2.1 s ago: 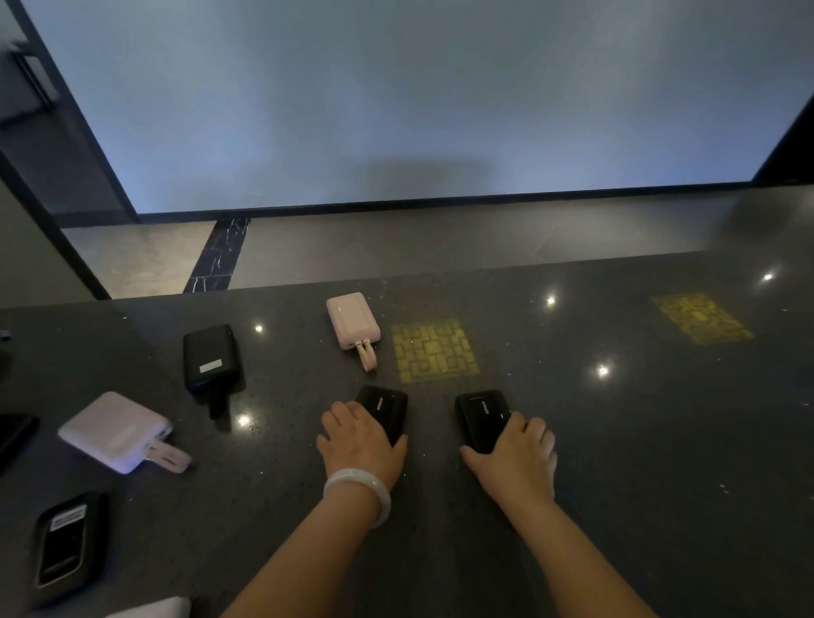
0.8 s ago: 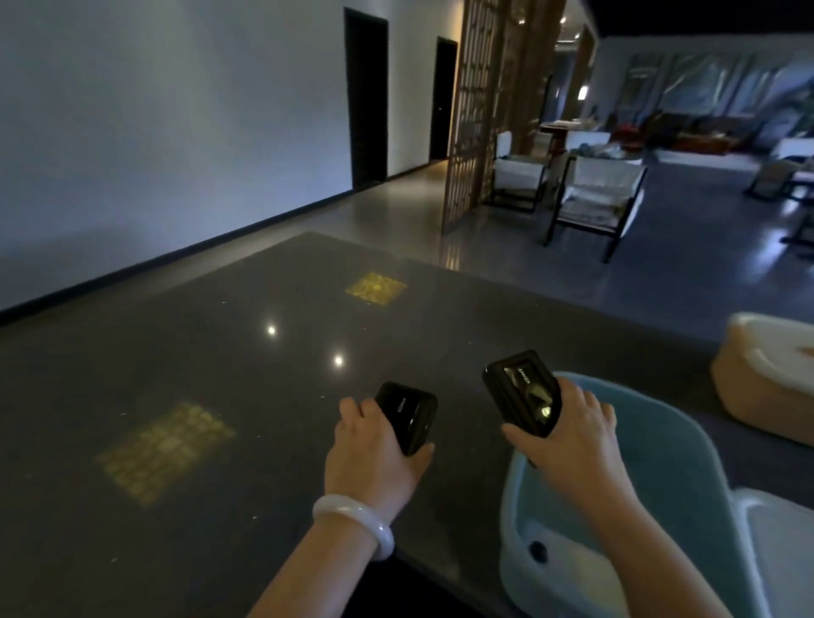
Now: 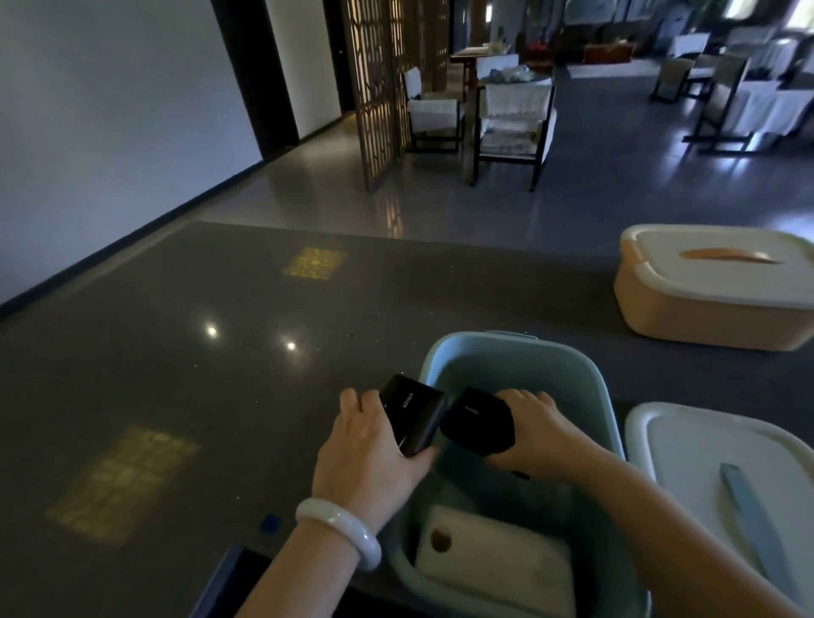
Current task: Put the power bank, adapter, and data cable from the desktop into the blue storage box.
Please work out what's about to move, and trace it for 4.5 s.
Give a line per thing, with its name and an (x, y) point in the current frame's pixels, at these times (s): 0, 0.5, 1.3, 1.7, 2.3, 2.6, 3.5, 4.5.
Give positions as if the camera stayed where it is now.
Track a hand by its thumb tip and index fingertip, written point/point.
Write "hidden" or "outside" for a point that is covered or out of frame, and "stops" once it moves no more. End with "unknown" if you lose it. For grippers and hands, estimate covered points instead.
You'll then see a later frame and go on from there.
glossy black power bank: (483, 423) (468, 466) (465, 483) (465, 483) (479, 487) (479, 487) (479, 487) hidden
glossy black power bank: (408, 414) (410, 417) (413, 417) (412, 417) (440, 377) (451, 398) (474, 394) (475, 479)
left hand: (448, 445)/(395, 405) (443, 452)/(393, 403) (445, 451)/(392, 390) (443, 451)/(391, 394) (476, 405)/(422, 366) (445, 371)/(422, 356) (420, 383)/(414, 362) (417, 402)/(420, 385)
right hand: (483, 456)/(489, 405) (485, 506)/(470, 435) (479, 505)/(461, 449) (482, 506)/(462, 451) (460, 389)/(438, 389) (478, 382)/(450, 381) (472, 443)/(477, 379) (472, 455)/(456, 435)

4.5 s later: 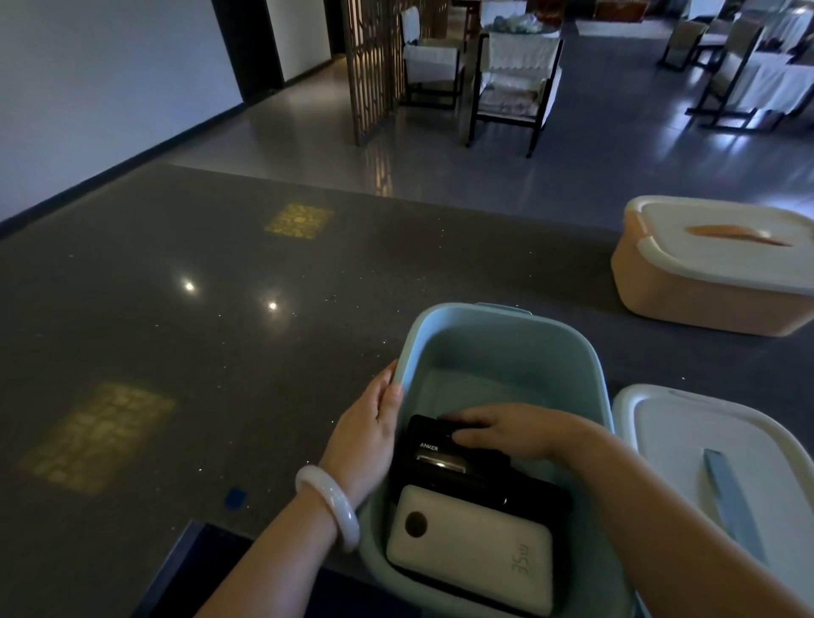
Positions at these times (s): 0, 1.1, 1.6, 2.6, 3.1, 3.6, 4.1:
left hand: (397, 380)/(402, 359) (395, 379)/(393, 358) (395, 388)/(386, 366) outside unknown
right hand: (453, 435)/(437, 413) (449, 429)/(424, 416) (446, 410)/(437, 409) outside outside outside outside

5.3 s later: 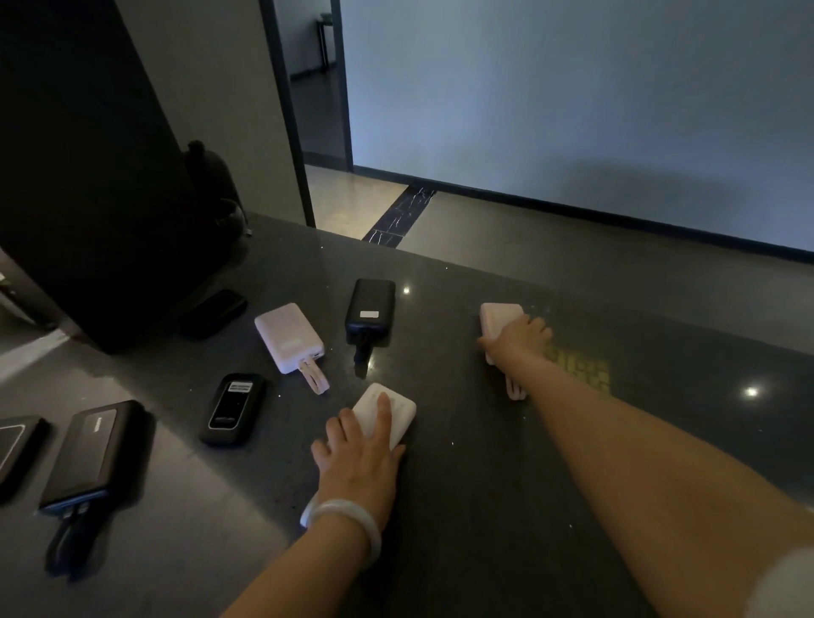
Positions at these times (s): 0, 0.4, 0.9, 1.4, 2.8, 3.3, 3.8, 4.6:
white power bank with cable loop: (379, 420) (378, 423) (480, 531) hidden hidden hidden hidden hidden
peach-pink power bank with cable loop: (502, 329) (507, 409) outside hidden hidden hidden hidden hidden
left hand: (404, 445)/(377, 389) (404, 445)/(380, 387) (497, 547)/(487, 466) unknown
right hand: (477, 339)/(530, 318) (490, 433)/(539, 393) outside unknown

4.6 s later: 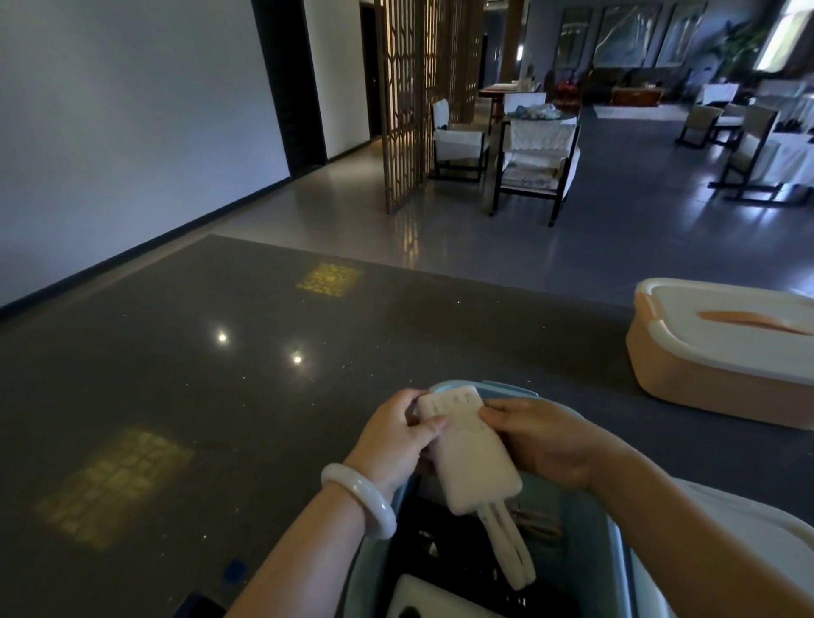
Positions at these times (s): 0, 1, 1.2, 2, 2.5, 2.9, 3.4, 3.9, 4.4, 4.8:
white power bank with cable loop: (468, 449) (463, 473) (462, 479) (462, 486) (462, 485) (462, 488) (451, 495) stops
left hand: (446, 413)/(440, 397) (420, 455)/(410, 403) (418, 455)/(408, 401) (416, 456)/(408, 406) (416, 455)/(407, 404) (415, 455)/(407, 411) (218, 570)/(210, 534) outside unknown
right hand: (475, 413)/(455, 413) (467, 504)/(453, 442) (461, 498)/(449, 447) (442, 457)/(435, 449) (438, 471)/(434, 447) (436, 471)/(431, 447) (307, 456)/(294, 432) outside outside outside

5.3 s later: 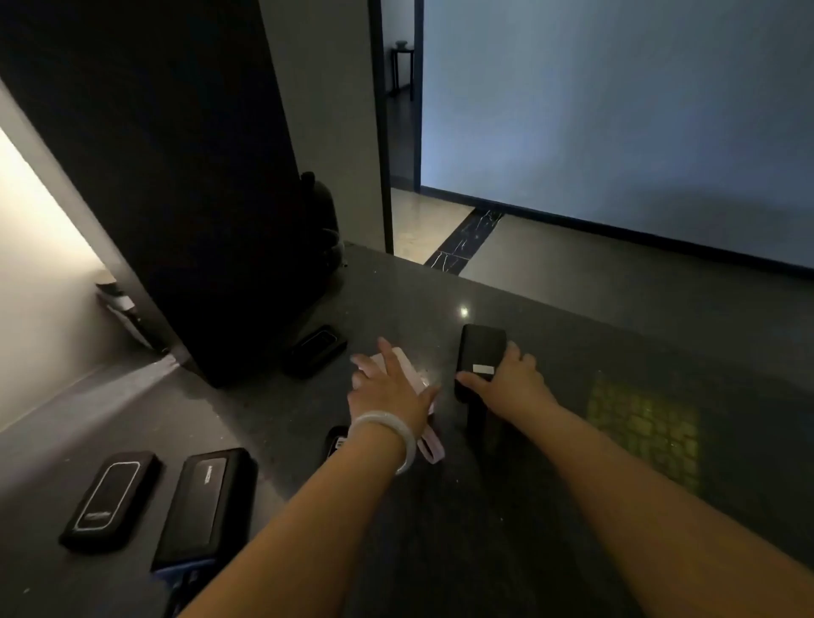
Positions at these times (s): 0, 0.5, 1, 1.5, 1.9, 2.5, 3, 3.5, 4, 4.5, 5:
pale lilac-pink power bank with cable loop: (401, 378) (402, 387) (463, 599) outside outside hidden hidden hidden hidden hidden hidden
matte black power bank with white label: (481, 361) (481, 376) (563, 614) outside outside hidden hidden hidden hidden hidden hidden
left hand: (436, 381)/(378, 335) (433, 386)/(394, 344) outside/(478, 519) outside/(454, 539) outside unknown
right hand: (458, 375)/(511, 338) (459, 384)/(502, 338) outside/(589, 535) outside outside unknown

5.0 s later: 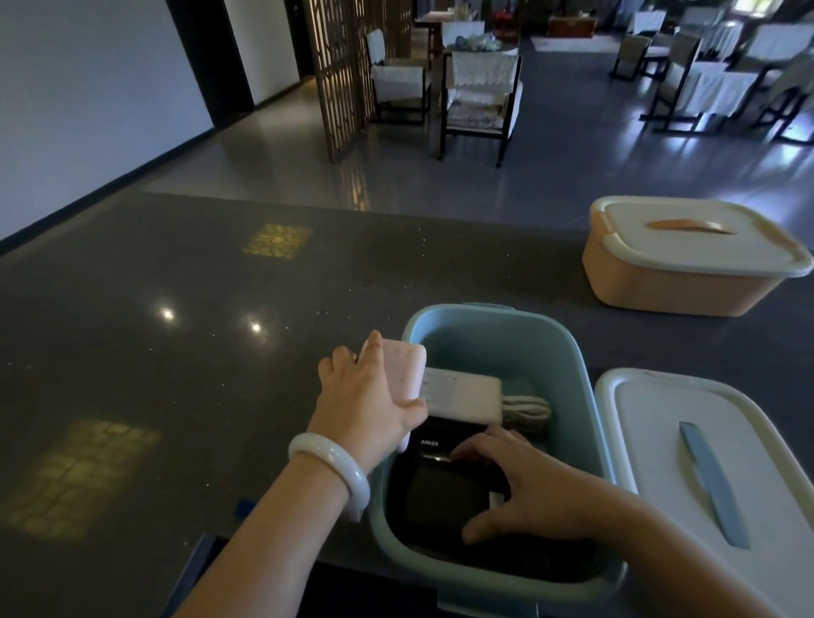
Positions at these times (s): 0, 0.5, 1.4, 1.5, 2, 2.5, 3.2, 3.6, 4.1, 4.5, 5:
pale lilac-pink power bank with cable loop: (399, 378) (436, 367) (460, 376) (452, 399) (445, 425) (447, 433) (446, 434) (455, 436) hidden hidden hidden
left hand: (423, 394)/(376, 317) (465, 389)/(412, 304) (411, 353)/(399, 328) (407, 366)/(402, 342) (400, 376)/(396, 347) (402, 376)/(397, 346) (402, 375)/(396, 344) (376, 389)/(366, 361) outside outside unknown
right hand: (459, 530)/(444, 452) (455, 362)/(427, 375) (452, 422)/(457, 354) (460, 450)/(447, 374) (449, 462)/(432, 385) (455, 465)/(428, 391) (453, 466)/(426, 392) (414, 377)/(400, 343) (159, 563)/(106, 556) outside unknown

